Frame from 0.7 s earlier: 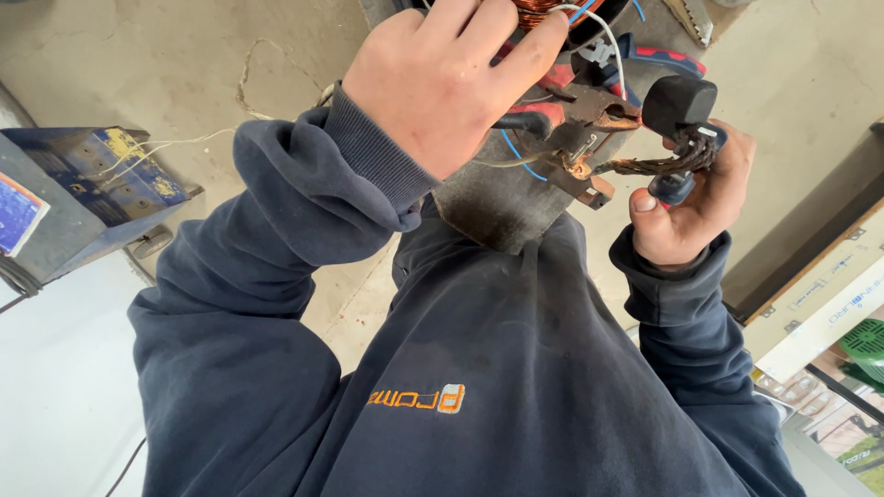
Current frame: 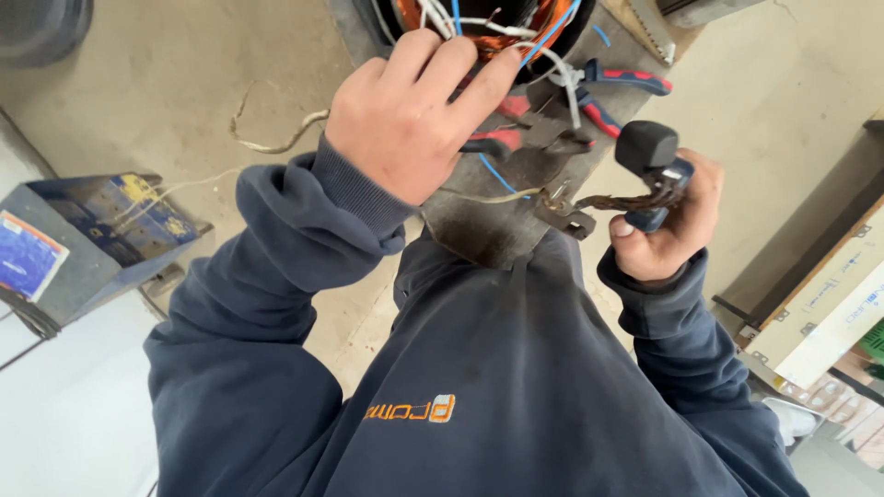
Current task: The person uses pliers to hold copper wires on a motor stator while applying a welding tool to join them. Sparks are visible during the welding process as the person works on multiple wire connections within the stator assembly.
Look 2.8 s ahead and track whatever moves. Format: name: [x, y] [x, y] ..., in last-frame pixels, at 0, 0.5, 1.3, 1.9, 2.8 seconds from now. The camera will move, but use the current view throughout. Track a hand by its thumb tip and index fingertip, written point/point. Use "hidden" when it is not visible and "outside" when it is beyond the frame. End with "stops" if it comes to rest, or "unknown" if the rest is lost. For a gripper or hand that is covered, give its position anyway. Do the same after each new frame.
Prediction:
worn pliers with red and black handles: [522, 128] [479, 114] [278, 240] [337, 253] [394, 309]
handheld welding tool with clamp and lead: [641, 185] [629, 197] [555, 224] [543, 244] [479, 285]
left hand: [487, 113]/[513, 46] [421, 82]/[459, 13] [286, 218]/[292, 200] [347, 241]/[350, 221] [414, 314]/[417, 306]
right hand: [613, 219]/[670, 158] [614, 223]/[660, 169] [562, 252]/[588, 216] [549, 264]/[575, 230] [498, 307]/[513, 266]

